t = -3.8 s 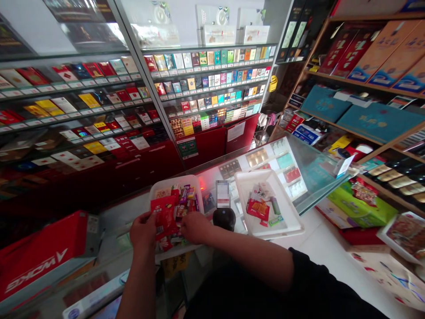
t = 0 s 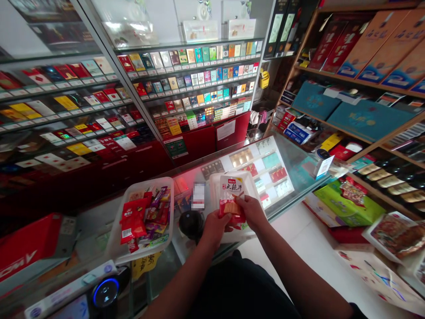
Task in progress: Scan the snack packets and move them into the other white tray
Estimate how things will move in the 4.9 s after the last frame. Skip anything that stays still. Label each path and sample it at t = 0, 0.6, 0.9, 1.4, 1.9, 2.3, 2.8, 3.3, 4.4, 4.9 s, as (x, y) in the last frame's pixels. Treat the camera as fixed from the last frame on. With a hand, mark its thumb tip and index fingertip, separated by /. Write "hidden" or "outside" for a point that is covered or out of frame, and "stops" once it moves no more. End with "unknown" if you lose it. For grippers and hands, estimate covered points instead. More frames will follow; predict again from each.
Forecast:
red and white snack packet with black characters: (232, 198) (223, 196) (222, 196) (214, 194) (206, 199) (201, 194) (201, 192) (202, 197) (138, 207) (140, 220)
left hand: (234, 213)/(233, 212) (212, 205)/(210, 209) (203, 202)/(206, 205) (190, 201)/(196, 201) (186, 205)/(189, 200) (181, 195)/(182, 199) (183, 197)/(183, 199) (182, 203)/(187, 200) (124, 187)/(139, 195) (133, 203)/(133, 199)
right hand: (236, 197)/(235, 200) (229, 202)/(230, 195) (233, 190)/(235, 191) (234, 185)/(229, 193) (218, 198)/(217, 194) (213, 190)/(215, 190) (217, 187)/(218, 190) (218, 193)/(216, 192) (150, 224)/(152, 224) (137, 242)/(139, 238)

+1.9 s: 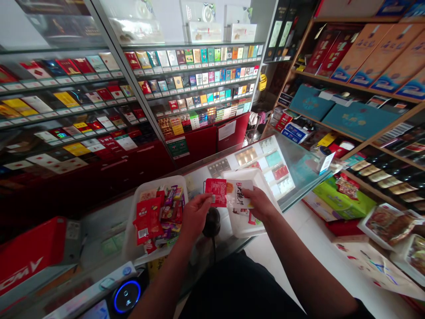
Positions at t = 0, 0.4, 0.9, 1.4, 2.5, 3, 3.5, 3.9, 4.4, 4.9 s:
red and white snack packet with black characters: (228, 193) (222, 188) (220, 187) (219, 194) (159, 203) (158, 218) (163, 219) stops
left hand: (212, 199)/(211, 195) (205, 190)/(203, 194) (203, 193)/(202, 194) (198, 200)/(202, 197) (143, 184)/(155, 192) (148, 202)/(146, 198) (170, 193)/(168, 190) (205, 195)/(203, 192) (256, 207)/(259, 205) (255, 214)/(255, 205)
right hand: (240, 191)/(238, 188) (235, 184)/(235, 184) (236, 182)/(235, 185) (235, 188)/(233, 188) (174, 220)/(175, 220) (159, 240)/(160, 236) (196, 206)/(194, 204) (237, 201)/(234, 200) (258, 203)/(255, 199) (257, 205)/(254, 200)

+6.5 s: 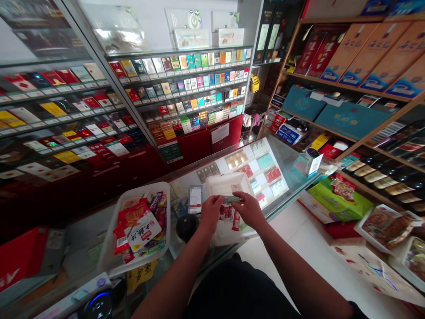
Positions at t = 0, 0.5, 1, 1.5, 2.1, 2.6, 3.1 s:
green and purple snack stick: (231, 199) (220, 197) (206, 203) (194, 203) (188, 203) (184, 202) (184, 203)
left hand: (225, 196)/(225, 199) (212, 198)/(212, 197) (196, 203)/(199, 202) (183, 203)/(187, 203) (176, 205)/(180, 204) (171, 203)/(178, 207) (174, 204)/(178, 202)
right hand: (236, 203)/(233, 194) (228, 197)/(230, 200) (216, 201)/(217, 204) (202, 207)/(203, 201) (199, 205)/(197, 203) (196, 206)/(193, 201) (194, 204)/(195, 202)

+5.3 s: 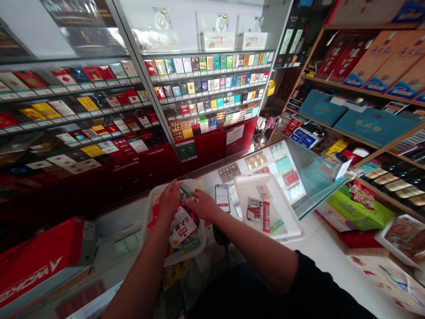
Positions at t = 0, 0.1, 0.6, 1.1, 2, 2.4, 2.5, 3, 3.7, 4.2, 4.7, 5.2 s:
long red snack stick: (266, 217) (266, 217) (266, 217) (266, 217) (266, 217) (273, 219) (273, 216) (276, 204) (256, 199) (244, 202) (238, 203) (235, 205)
left hand: (177, 183)/(178, 182) (175, 181)/(175, 179) (199, 186)/(201, 184) (248, 199)/(244, 193) (262, 211)/(259, 209) (264, 212)/(263, 214) (265, 213)/(265, 215) (273, 216)/(271, 217) (240, 200)/(236, 205) (227, 203)/(223, 204) (222, 204)/(219, 204) (215, 209)/(217, 209)
right hand: (186, 201)/(187, 198) (183, 202)/(186, 197) (213, 197)/(214, 188) (254, 206)/(253, 202) (266, 208)/(264, 204) (263, 207)/(268, 204) (263, 207)/(268, 205) (275, 197)/(274, 194) (268, 192)/(268, 198) (258, 196)/(259, 203) (252, 198)/(251, 203) (249, 200)/(248, 200)

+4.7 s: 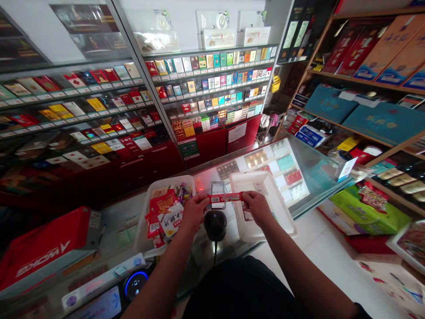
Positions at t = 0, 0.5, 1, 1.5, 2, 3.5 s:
long red snack stick: (226, 198) (224, 200) (224, 202) (212, 195) (189, 193) (177, 192)
left hand: (211, 198)/(209, 199) (206, 203)/(208, 204) (207, 205)/(210, 206) (196, 198)/(198, 198) (175, 192)/(177, 193) (210, 190)/(211, 189)
right hand: (242, 194)/(242, 200) (239, 196)/(239, 196) (239, 198)/(238, 200) (230, 193)/(228, 196) (204, 195)/(203, 196) (229, 198)/(229, 197)

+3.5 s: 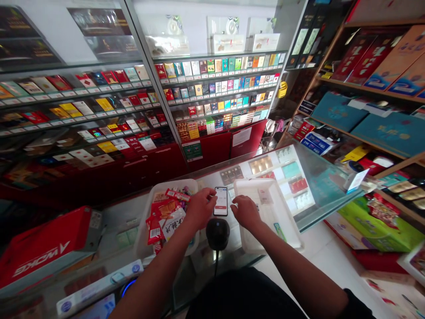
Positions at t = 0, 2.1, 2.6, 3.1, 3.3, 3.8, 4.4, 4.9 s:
small white and brown snack packet: hidden (257, 212) (265, 210) (264, 197) (257, 196) (252, 196) (250, 193) (248, 194)
left hand: (215, 197)/(216, 196) (263, 207)/(263, 212) (266, 210)/(259, 211) (259, 201)/(255, 202) (247, 195)/(244, 196) (239, 193)/(239, 196) (234, 191)/(233, 190) (233, 200)/(234, 199)
right hand: (233, 205)/(233, 204) (258, 213)/(263, 212) (265, 206)/(267, 212) (270, 197)/(272, 197) (267, 194)/(267, 200) (264, 195)/(263, 200) (263, 196)/(259, 192) (261, 194)/(260, 193)

